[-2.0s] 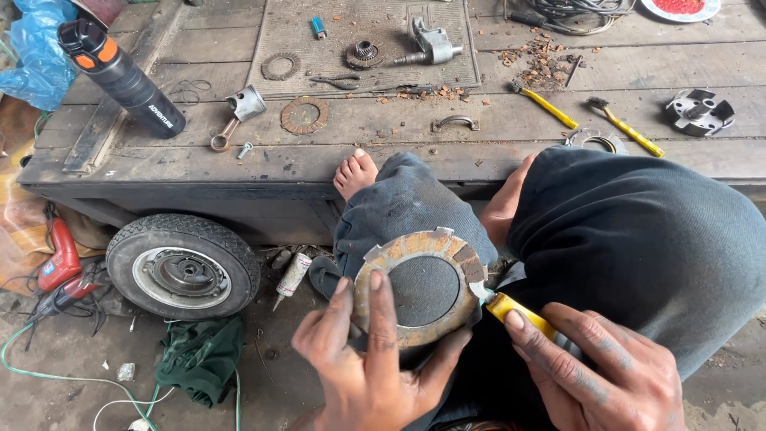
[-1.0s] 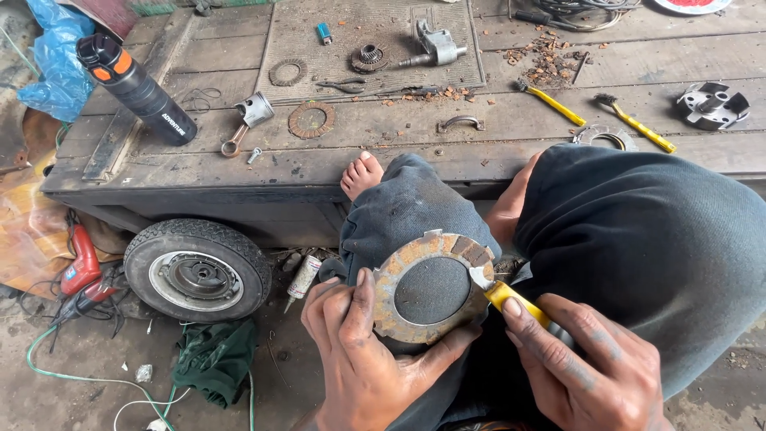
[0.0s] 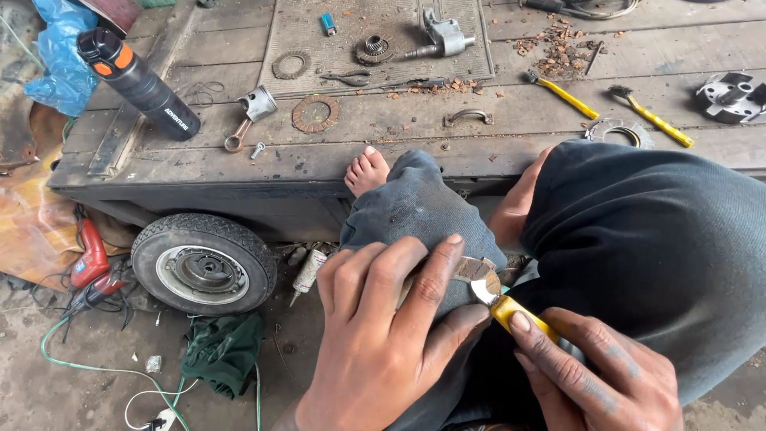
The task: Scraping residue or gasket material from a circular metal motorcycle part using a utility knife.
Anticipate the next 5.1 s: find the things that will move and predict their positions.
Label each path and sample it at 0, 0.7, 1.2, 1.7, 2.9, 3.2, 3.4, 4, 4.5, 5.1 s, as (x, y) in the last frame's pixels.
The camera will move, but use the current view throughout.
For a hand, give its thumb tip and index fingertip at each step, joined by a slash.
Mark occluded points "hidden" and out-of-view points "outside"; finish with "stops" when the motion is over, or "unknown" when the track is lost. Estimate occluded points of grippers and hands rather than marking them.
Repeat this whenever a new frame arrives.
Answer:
yellow utility knife: (527, 323) (525, 318) (526, 315) (530, 311) (534, 306) (531, 306) (537, 303) (546, 328) (540, 319) (525, 318)
left hand: (487, 305)/(452, 244) (489, 304)/(453, 244) (492, 302)/(455, 243) (497, 297)/(455, 242) (506, 297)/(460, 240) (503, 297)/(459, 241) (505, 295)/(459, 242) (507, 312)/(469, 242) (499, 304)/(468, 247) (486, 300)/(460, 252)
right hand: (519, 341)/(520, 319) (520, 330)/(514, 309) (518, 332)/(516, 310) (521, 327)/(522, 305) (526, 324)/(530, 298) (522, 320)/(524, 303) (530, 319)/(525, 303) (536, 339)/(534, 323) (538, 334)/(529, 318) (523, 332)/(517, 314)

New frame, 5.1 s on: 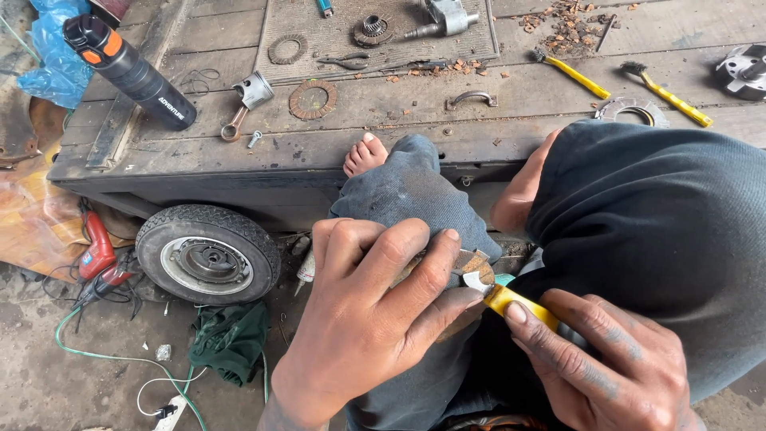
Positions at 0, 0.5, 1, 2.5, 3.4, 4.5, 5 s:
yellow utility knife: (525, 312) (514, 313) (518, 316) (530, 305) (534, 310) (534, 306) (540, 302)
left hand: (483, 294)/(454, 243) (468, 297)/(445, 245) (475, 294)/(446, 246) (488, 281)/(452, 247) (496, 280)/(456, 243) (490, 278)/(455, 249) (483, 261)/(452, 252)
right hand: (524, 327)/(517, 308) (512, 323)/(502, 310) (515, 319)/(505, 309) (520, 318)/(522, 301) (523, 321)/(522, 303) (533, 316)/(525, 301) (535, 312)/(529, 296)

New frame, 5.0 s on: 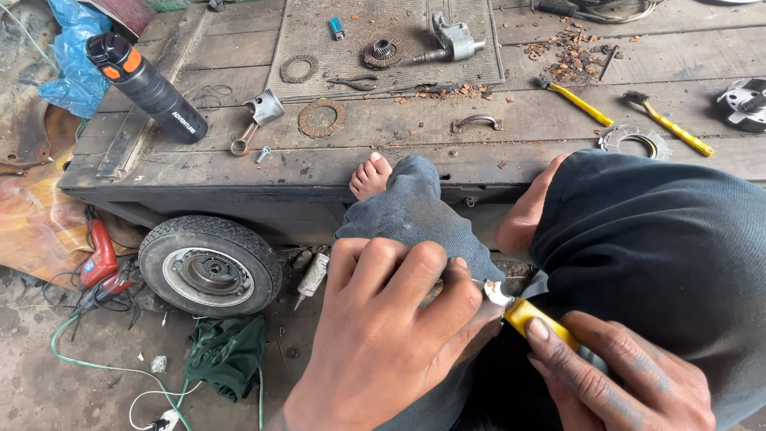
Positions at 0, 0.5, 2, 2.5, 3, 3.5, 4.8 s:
ring-shaped metal clutch plate: (448, 318) (451, 329) (444, 325) (433, 326) stops
yellow utility knife: (543, 329) (575, 332) (533, 339) (518, 341) (518, 339) (521, 345) (520, 347)
left hand: (488, 288)/(459, 278) (483, 303)/(463, 273) (494, 303)/(478, 279) (483, 310)/(457, 280) (490, 314)/(460, 284) (495, 324)/(457, 286) (484, 326)/(458, 283)
right hand: (539, 338)/(533, 323) (573, 341)/(581, 309) (526, 359)/(527, 332) (508, 358)/(512, 333) (508, 357)/(514, 330) (512, 358)/(513, 336) (514, 356)/(511, 338)

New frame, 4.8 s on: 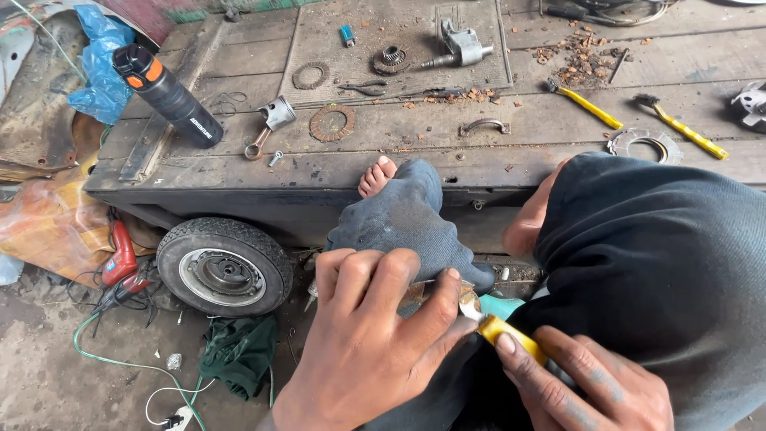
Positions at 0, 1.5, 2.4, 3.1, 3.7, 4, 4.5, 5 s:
ring-shaped metal clutch plate: (424, 321) (405, 331) (398, 329) (405, 325) (407, 329) (419, 332) stops
yellow utility knife: (516, 344) (497, 339) (486, 327) (491, 323) (493, 322) (509, 324) (503, 343) (497, 332)
left hand: (478, 321)/(453, 280) (444, 320)/(426, 282) (443, 302)/(415, 279) (446, 299)/(418, 276) (456, 295)/(426, 277) (465, 311)/(434, 278) (454, 321)/(434, 279) (453, 303)/(434, 282)
right hand: (510, 353)/(506, 335) (494, 347)/(485, 334) (484, 345)/(475, 321) (492, 346)/(481, 321) (486, 345)/(487, 316) (508, 355)/(512, 306) (494, 354)/(492, 332) (493, 353)/(491, 325)

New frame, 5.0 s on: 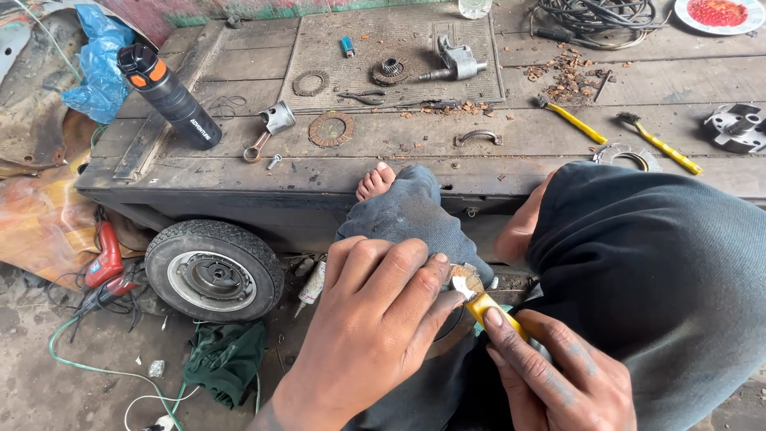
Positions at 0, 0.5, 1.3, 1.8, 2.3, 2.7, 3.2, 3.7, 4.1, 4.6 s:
yellow utility knife: (499, 321) (505, 322) (512, 315) (506, 314) (514, 317) (513, 304) (519, 330) (511, 316) (525, 329) (512, 320)
left hand: (461, 289)/(444, 269) (471, 291)/(453, 269) (476, 286)/(448, 268) (472, 283)/(441, 271) (473, 290)/(444, 273) (478, 278)/(445, 272) (472, 301)/(453, 272) (475, 283)/(447, 271) (477, 300)/(455, 271) (478, 287)/(455, 271)
right hand: (495, 341)/(493, 313) (502, 344)/(501, 313) (509, 337)/(505, 305) (498, 330)/(497, 310) (506, 332)/(509, 315) (508, 317)/(503, 296) (514, 334)/(511, 320) (507, 337)/(507, 309) (518, 335)/(521, 318) (507, 337)/(505, 310)

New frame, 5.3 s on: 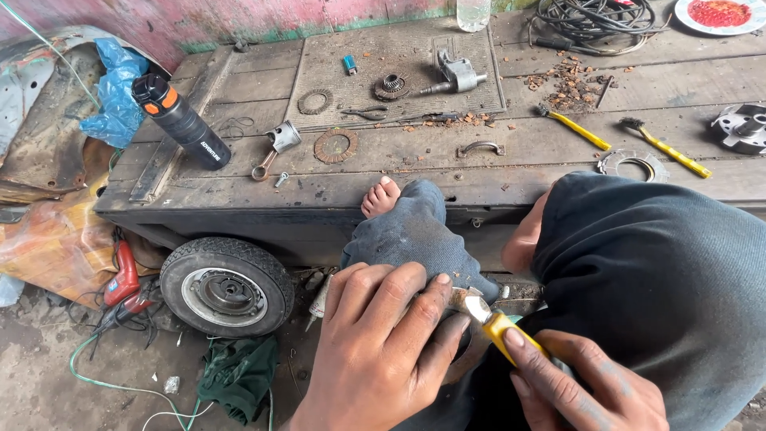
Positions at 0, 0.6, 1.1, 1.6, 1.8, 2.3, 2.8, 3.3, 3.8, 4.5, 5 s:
ring-shaped metal clutch plate: (433, 335) (427, 337) (429, 328) (432, 332) (429, 331) (424, 328) (417, 330) (417, 329) (425, 334) stops
yellow utility knife: (517, 344) (503, 336) (578, 335) (516, 337) (515, 338) (503, 337) (493, 335) (487, 333) (491, 319) (501, 341) (489, 329)
left hand: (465, 311)/(448, 285) (467, 303)/(444, 287) (461, 286)/(457, 293) (443, 264)/(439, 261) (464, 315)/(445, 285) (460, 315)/(437, 281) (447, 309)/(429, 283) (448, 303)/(428, 288) (454, 300)/(435, 297) (458, 310)/(437, 287) (452, 301)/(432, 286)
right hand: (522, 351)/(513, 329) (506, 356)/(503, 319) (576, 351)/(578, 310) (518, 348)/(507, 325) (513, 345)/(505, 326) (501, 357)/(494, 325) (493, 359)/(484, 327) (487, 357)/(477, 321) (491, 350)/(488, 310) (503, 358)/(496, 329) (492, 356)/(483, 320)

